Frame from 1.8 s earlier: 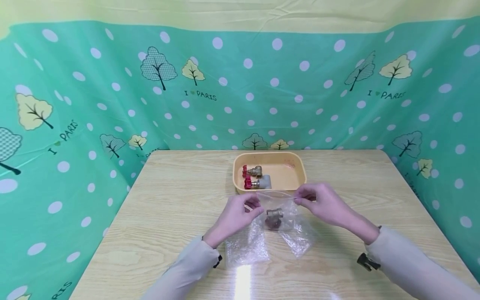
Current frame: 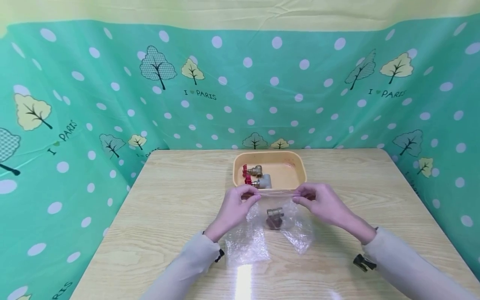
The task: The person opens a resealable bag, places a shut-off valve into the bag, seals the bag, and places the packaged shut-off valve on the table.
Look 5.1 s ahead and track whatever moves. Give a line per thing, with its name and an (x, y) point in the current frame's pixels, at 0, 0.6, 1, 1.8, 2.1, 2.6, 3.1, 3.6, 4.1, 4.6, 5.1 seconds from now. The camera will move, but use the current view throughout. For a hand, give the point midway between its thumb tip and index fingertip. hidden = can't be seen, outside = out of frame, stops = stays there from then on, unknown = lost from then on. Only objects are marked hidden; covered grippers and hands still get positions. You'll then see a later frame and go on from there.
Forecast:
right hand: (292, 201) (285, 192) (257, 195) (255, 194) (258, 194) (261, 195) (265, 194) (268, 195) (271, 195) (273, 195) (278, 196)

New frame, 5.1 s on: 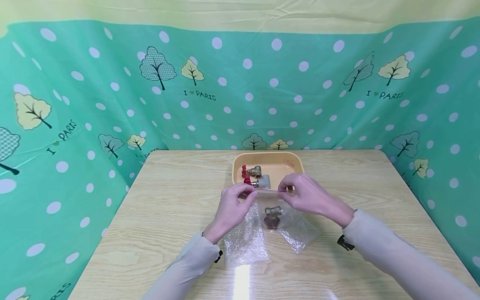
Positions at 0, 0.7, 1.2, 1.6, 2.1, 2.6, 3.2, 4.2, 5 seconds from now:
left hand: (254, 195) (254, 195) (255, 195) (254, 195) (264, 197) (265, 197) (270, 201) (265, 216) (261, 214)
right hand: (277, 196) (283, 197) (286, 199) (290, 198) (285, 199) (278, 197) (274, 199) stops

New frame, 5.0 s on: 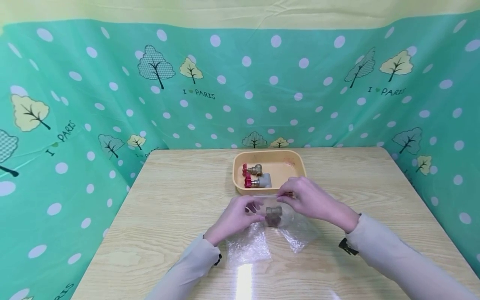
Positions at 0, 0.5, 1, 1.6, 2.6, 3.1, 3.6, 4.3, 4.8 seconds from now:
clear resealable bag containing a shut-off valve: (274, 212) (275, 212) (283, 207) (295, 203) (320, 192) (330, 186) (340, 181) (354, 176) (358, 173)
right hand: (276, 201) (277, 201) (287, 196) (300, 192) (328, 182) (341, 174) (352, 168) (366, 163) (369, 161)

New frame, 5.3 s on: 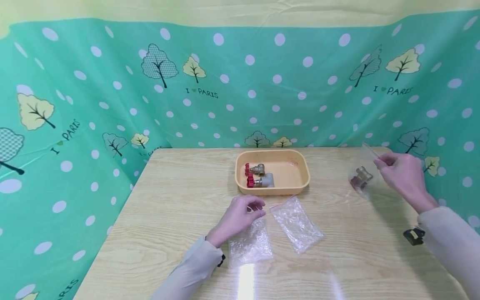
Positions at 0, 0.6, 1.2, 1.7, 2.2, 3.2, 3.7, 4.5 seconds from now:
right hand: (376, 161) (377, 161) (377, 156) (365, 154) (323, 177) (301, 207) (300, 209) (303, 216)

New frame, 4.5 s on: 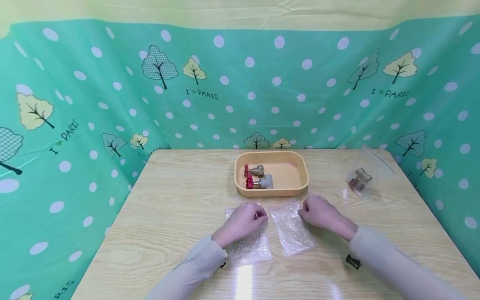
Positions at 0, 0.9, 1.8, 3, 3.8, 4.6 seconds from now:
empty clear resealable bag: (291, 227) (289, 228) (287, 231) (288, 228) (282, 224) (268, 222)
left hand: (265, 222) (277, 238) (272, 235) (272, 228) (273, 218) (271, 206)
right hand: (302, 217) (301, 214) (301, 218) (303, 216) (294, 215) (281, 222)

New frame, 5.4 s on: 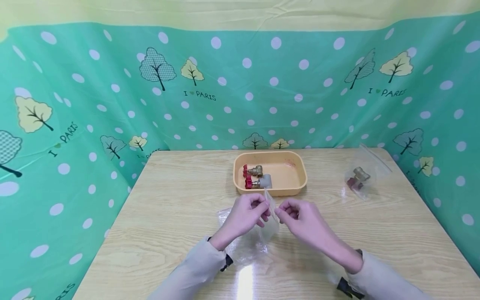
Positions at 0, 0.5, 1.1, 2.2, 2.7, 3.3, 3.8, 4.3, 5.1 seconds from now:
empty clear resealable bag: (263, 223) (263, 225) (263, 224) (268, 222) (272, 216) (270, 216) (268, 216) (269, 215) (268, 211)
left hand: (268, 208) (270, 208) (268, 208) (270, 203) (281, 207) (283, 207) (282, 209) (281, 211) (277, 203)
right hand: (274, 216) (273, 210) (274, 210) (288, 208) (287, 204) (279, 202) (275, 213) (273, 205) (275, 196)

